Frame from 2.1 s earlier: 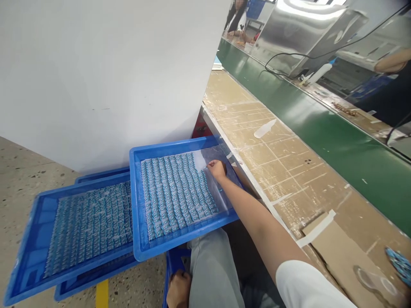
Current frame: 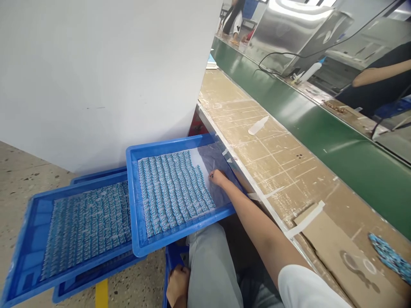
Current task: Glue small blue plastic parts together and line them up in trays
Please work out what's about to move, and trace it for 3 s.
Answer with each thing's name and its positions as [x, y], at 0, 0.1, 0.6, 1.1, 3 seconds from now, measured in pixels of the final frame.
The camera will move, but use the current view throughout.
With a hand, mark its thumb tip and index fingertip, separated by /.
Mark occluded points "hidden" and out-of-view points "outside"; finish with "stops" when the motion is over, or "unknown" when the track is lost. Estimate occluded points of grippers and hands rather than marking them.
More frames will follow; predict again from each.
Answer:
right hand: [210, 180]/[209, 179] [210, 182]/[210, 181] [213, 185]/[211, 182] [211, 179]/[209, 175] [196, 163]/[196, 162]

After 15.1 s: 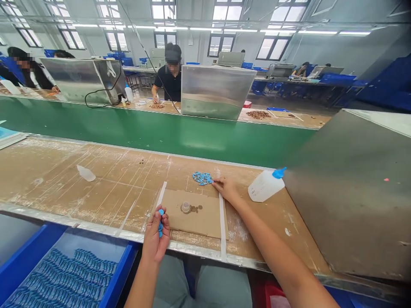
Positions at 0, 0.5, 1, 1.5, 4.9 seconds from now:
white glue bottle with blue cap: [266, 186] [266, 183] [248, 210] [241, 234] [260, 186]
handful of blue plastic discs: [161, 228] [148, 217] hidden hidden [188, 242]
left hand: [160, 215]/[159, 208] [148, 207]/[145, 207] [186, 224]/[192, 215] [240, 229]/[226, 226] [189, 232]/[194, 216]
right hand: [214, 183]/[213, 181] [255, 189]/[284, 186] [245, 226]/[240, 209] [256, 236]/[235, 219] [269, 189]/[254, 185]

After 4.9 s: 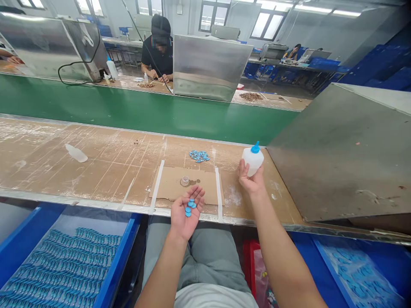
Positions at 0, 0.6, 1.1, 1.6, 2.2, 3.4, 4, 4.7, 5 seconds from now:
handful of blue plastic discs: [190, 208] [193, 208] [196, 218] [190, 219] [186, 219] [185, 222] [187, 228] [180, 226] [178, 220]
small blue plastic piece: hidden hidden hidden hidden [190, 204] [218, 175] [224, 187] [208, 178] [204, 177]
left hand: [191, 200]/[194, 187] [193, 197]/[199, 185] [196, 202]/[207, 193] [192, 204]/[196, 199] [186, 205]/[187, 199] [188, 207]/[187, 200] [190, 212]/[189, 204] [183, 208]/[182, 202] [183, 207]/[181, 200]
right hand: [261, 161]/[247, 160] [264, 163]/[241, 164] [200, 219]/[195, 210] [197, 213]/[190, 209] [196, 208]/[191, 203] [218, 179]/[217, 170] [223, 192]/[222, 183] [207, 181]/[206, 177] [205, 180]/[203, 176]

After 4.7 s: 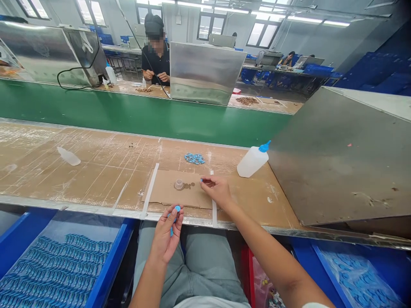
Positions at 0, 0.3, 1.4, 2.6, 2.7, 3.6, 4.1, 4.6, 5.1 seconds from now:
handful of blue plastic discs: [172, 230] [169, 224] [170, 227] hidden hidden [163, 230] [155, 239] [144, 238] [133, 239]
small blue plastic piece: [202, 181] [199, 180] [184, 186] [180, 207] [180, 207] [177, 213] [167, 227] [155, 225] [140, 208]
blue plastic disc: [177, 209] [176, 206] [174, 202] [175, 210] [175, 210] [173, 222] [165, 241] [152, 237] [139, 216]
left hand: [176, 212]/[174, 205] [175, 210]/[173, 203] [172, 205]/[172, 199] [175, 212]/[174, 205] [175, 213]/[173, 205] [175, 224]/[170, 219] [170, 245]/[160, 240] [152, 235]/[149, 233] [130, 219]/[137, 216]
right hand: [201, 183]/[201, 179] [199, 182]/[197, 178] [183, 189]/[186, 183] [180, 212]/[180, 204] [180, 213]/[180, 204] [175, 218]/[177, 203] [162, 237]/[161, 220] [149, 234]/[149, 216] [137, 212]/[140, 203]

